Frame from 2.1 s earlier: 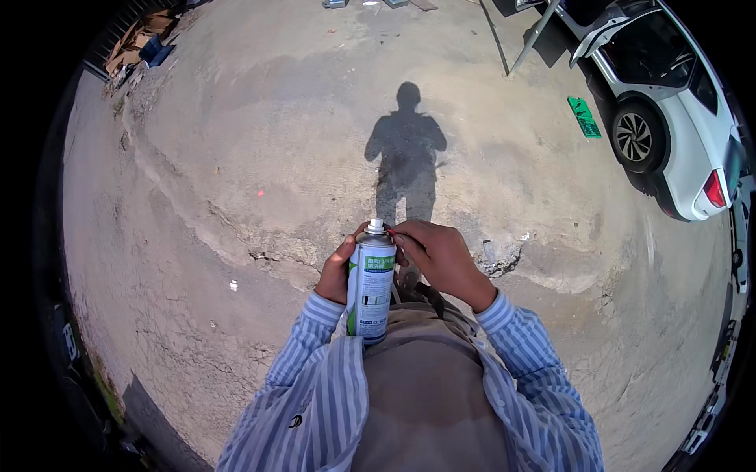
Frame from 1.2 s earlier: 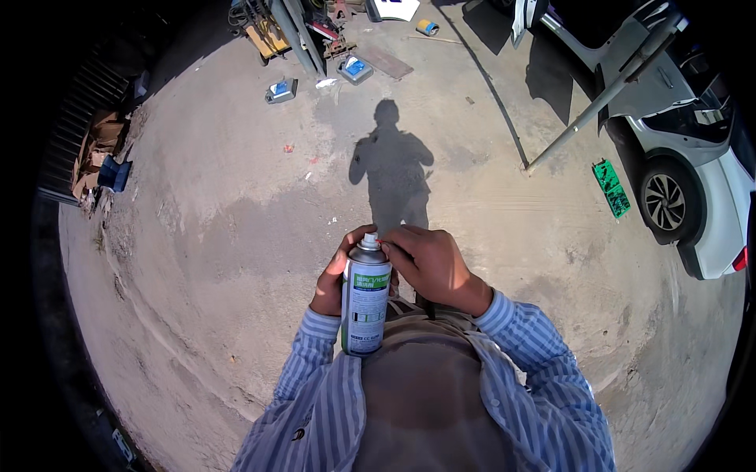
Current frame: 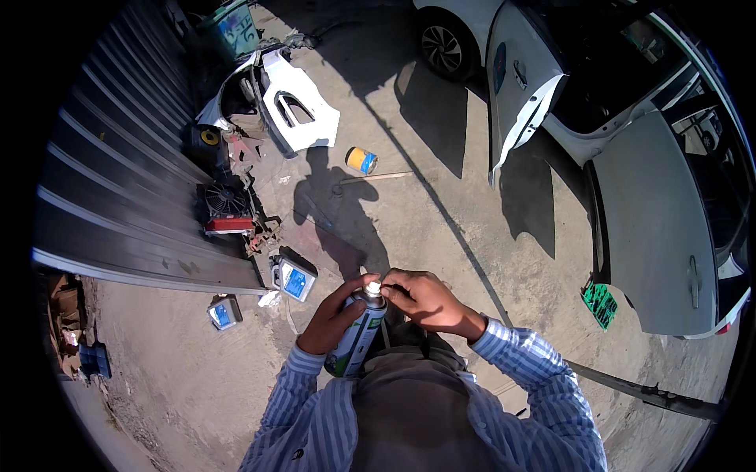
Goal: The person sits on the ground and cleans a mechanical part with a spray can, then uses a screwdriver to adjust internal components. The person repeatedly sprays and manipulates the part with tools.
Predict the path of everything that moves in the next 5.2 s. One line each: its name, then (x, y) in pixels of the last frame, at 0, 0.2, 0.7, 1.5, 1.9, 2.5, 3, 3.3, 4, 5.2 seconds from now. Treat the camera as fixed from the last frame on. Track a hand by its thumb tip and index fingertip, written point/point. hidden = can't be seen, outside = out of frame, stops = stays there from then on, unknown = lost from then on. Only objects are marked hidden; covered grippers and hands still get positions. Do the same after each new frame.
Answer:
aerosol spray can with red straw: (357, 332) (362, 182) (378, 2) outside outside outside outside outside outside (409, 0)
left hand: (362, 306)/(373, 279) (366, 186)/(376, 171) (388, 27)/(395, 29) outside outside outside outside (400, 7)/(393, 13) (408, 17)/(405, 19) (404, 9)/(408, 13)
right hand: (385, 292)/(385, 288) (389, 179)/(390, 175) (400, 31)/(399, 34) outside outside outside outside outside (416, 5)/(424, 4) (404, 7)/(407, 4)

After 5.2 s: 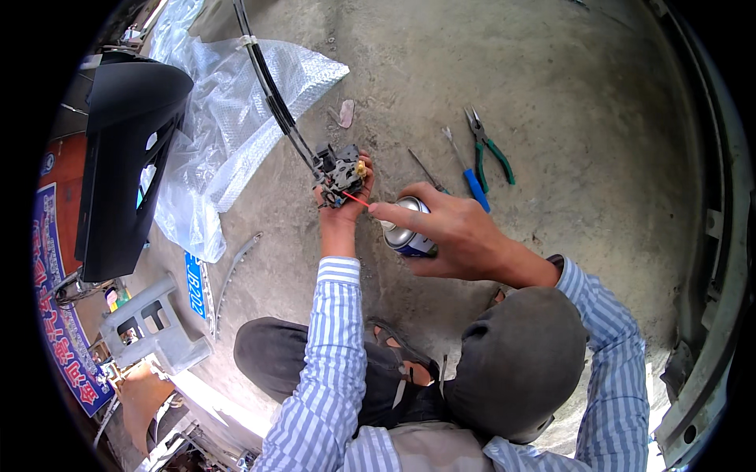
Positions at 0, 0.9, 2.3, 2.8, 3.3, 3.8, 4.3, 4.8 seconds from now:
aerosol spray can with red straw: (411, 230) (412, 233) (520, 166) stops
car door latch assembly with cables: (339, 175) (350, 173) (346, 150) (344, 150) (338, 152) (337, 147) (342, 153) (343, 153)
left hand: (320, 163)/(356, 149) (335, 160)/(363, 144) (305, 130)/(363, 99) unknown
right hand: (415, 254)/(378, 211) (412, 257)/(381, 207) (406, 227)/(376, 153) (367, 219)/(348, 156) (362, 222)/(348, 153) (361, 218)/(339, 152) (365, 220)/(342, 152) (362, 217)/(339, 136)

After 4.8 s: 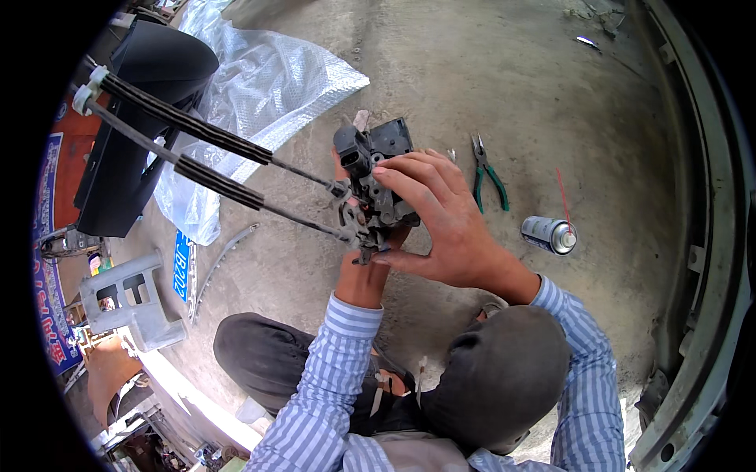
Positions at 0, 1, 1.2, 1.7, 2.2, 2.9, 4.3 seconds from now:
car door latch assembly with cables: (373, 184) (376, 184) (369, 184) (364, 183) (372, 186) (364, 184) (257, 228)
left hand: (358, 172)/(383, 154) (350, 171)/(378, 148) (355, 169)/(372, 150) (337, 174)/(377, 154) (349, 179)/(388, 156) (337, 175)/(376, 152) (212, 223)/(244, 180)
right hand: (385, 258)/(380, 174) (378, 254)/(383, 157) (378, 253)/(372, 169) (377, 256)/(367, 180) (373, 257)/(381, 172) (372, 251)/(369, 170) (300, 284)/(224, 200)

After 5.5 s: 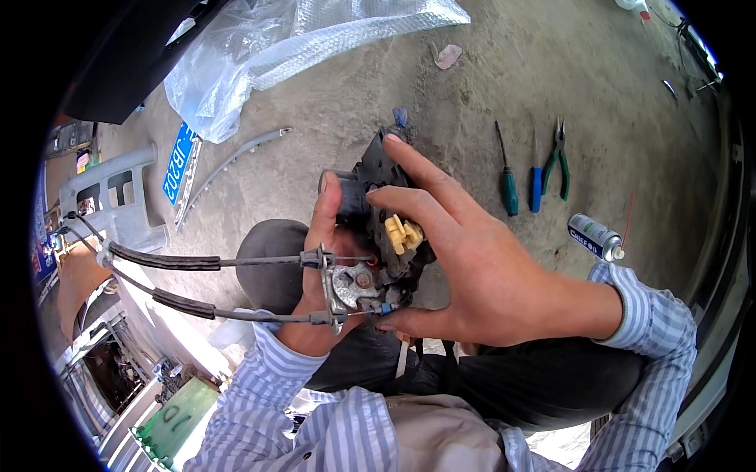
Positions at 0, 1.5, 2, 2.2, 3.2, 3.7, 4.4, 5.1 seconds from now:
aerosol spray can with red straw: (594, 237) (594, 237) (594, 237) (594, 237) (605, 219) (535, 174) (505, 162) (513, 170)
car door latch assembly with cables: (376, 230) (394, 222) (384, 207) (367, 200) (374, 113) (360, 25) (388, 34) (379, 32)
left hand: (319, 173)/(404, 171) (344, 168)/(417, 171) (323, 157)/(423, 167) (305, 158)/(402, 161) (310, 64)/(396, 82) outside/(377, 7) outside/(397, 16) outside/(386, 12)
right hand: (399, 313)/(380, 200) (419, 301)/(400, 198) (496, 233)/(503, 100) (625, 183)/(657, 137) (604, 213)/(633, 190) (519, 192)/(531, 139) (490, 186)/(492, 130) (487, 189)/(496, 130)

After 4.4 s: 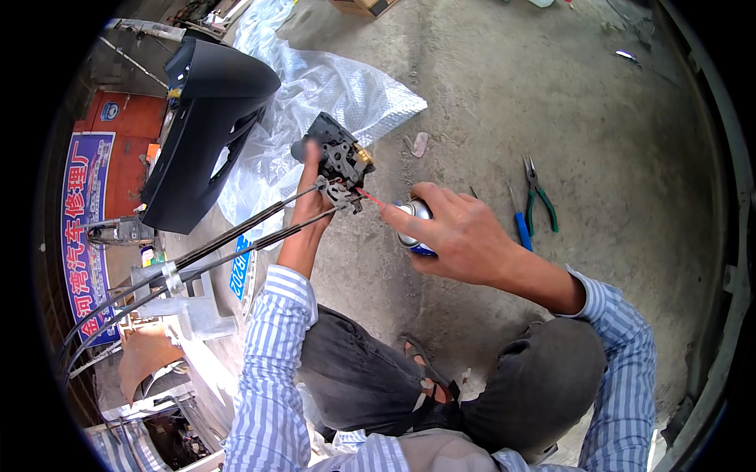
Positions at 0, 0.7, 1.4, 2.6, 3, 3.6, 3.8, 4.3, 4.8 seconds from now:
aerosol spray can with red straw: (418, 229) (418, 234) (463, 219) (600, 249) stops
car door latch assembly with cables: (337, 160) (332, 161) (323, 162) (308, 154) (314, 172) (305, 173) (301, 181) (297, 190) (291, 196)
left hand: (309, 143)/(343, 142) (306, 144)/(336, 141) (295, 147)/(329, 143) (283, 134)/(317, 128) (292, 155)/(314, 144) (280, 160)/(316, 148) (272, 164)/(329, 151) (255, 168)/(317, 149) (249, 166)/(311, 151)
right hand: (425, 249)/(389, 212) (422, 252)/(386, 213) (463, 236)/(447, 183) (373, 249)/(395, 221) (355, 262)/(383, 239) (348, 261)/(376, 235) (340, 266)/(372, 218) (320, 273)/(359, 216) (326, 268)/(359, 233)

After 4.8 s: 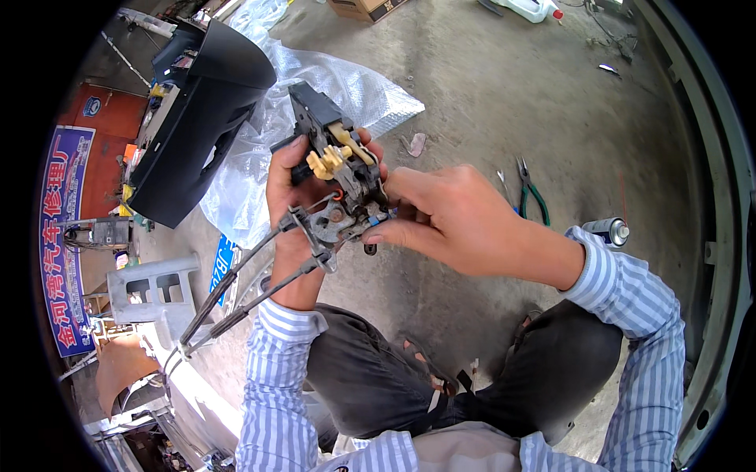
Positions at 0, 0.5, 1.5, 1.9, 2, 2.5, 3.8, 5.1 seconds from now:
car door latch assembly with cables: (334, 171) (351, 169) (346, 171) (350, 171) (347, 171) (348, 180) (354, 174) (322, 181)
left hand: (285, 138)/(357, 129) (311, 136)/(378, 130) (311, 137)/(372, 135) (310, 143)/(377, 142) (307, 142)/(373, 140) (312, 143)/(371, 138) (315, 145)/(380, 141) (267, 148)/(336, 120)
right hand: (374, 246)/(404, 213) (378, 257)/(418, 219) (378, 250)/(414, 219) (378, 249)/(415, 220) (376, 250)/(410, 220) (376, 271)/(416, 232) (380, 264)/(416, 227) (365, 260)/(402, 218)

